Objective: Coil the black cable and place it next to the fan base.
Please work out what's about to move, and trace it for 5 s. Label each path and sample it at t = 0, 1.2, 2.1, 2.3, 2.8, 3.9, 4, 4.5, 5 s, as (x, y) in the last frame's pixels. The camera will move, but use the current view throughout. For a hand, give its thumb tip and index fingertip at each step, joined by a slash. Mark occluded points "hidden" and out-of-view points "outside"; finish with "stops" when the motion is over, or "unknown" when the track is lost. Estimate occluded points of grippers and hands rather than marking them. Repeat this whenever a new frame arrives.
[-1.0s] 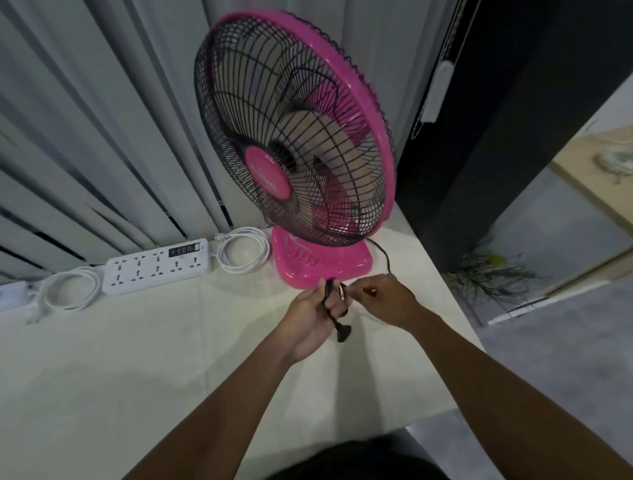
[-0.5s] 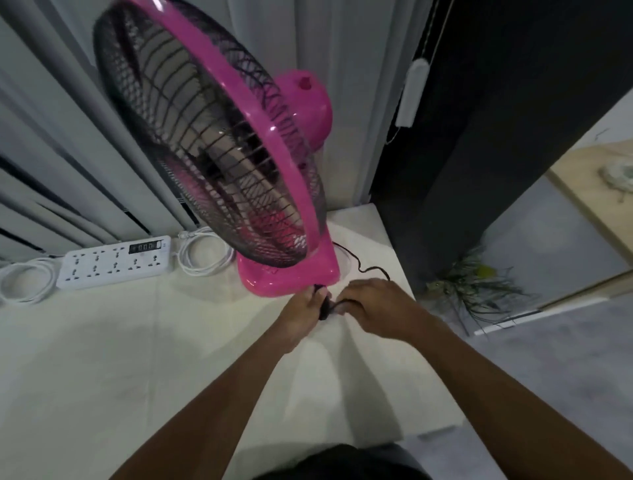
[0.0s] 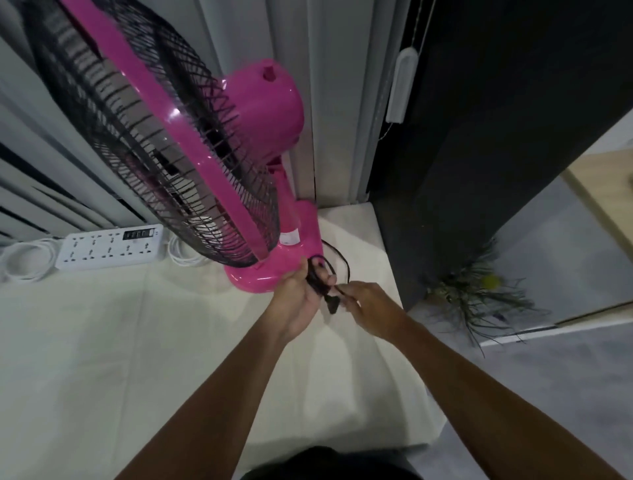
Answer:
black fan power cable: (324, 282) (328, 294) (336, 284) (341, 285) (337, 284) (344, 278) (343, 281) (345, 291) (347, 287)
left hand: (304, 258)/(323, 265) (312, 254)/(340, 282) (324, 263)/(323, 265) (331, 268)/(329, 268) (310, 260)/(325, 277) (328, 284)/(329, 278) (322, 281)/(322, 278) (336, 278)/(359, 313) (341, 285)/(342, 285)
right hand: (342, 293)/(336, 293) (334, 282)/(329, 288) (343, 268)/(340, 281) (344, 270)/(341, 281) (341, 265)/(335, 275) (354, 261)/(340, 263) (353, 265)/(341, 266) (353, 274)/(343, 274) (362, 267)/(365, 263)

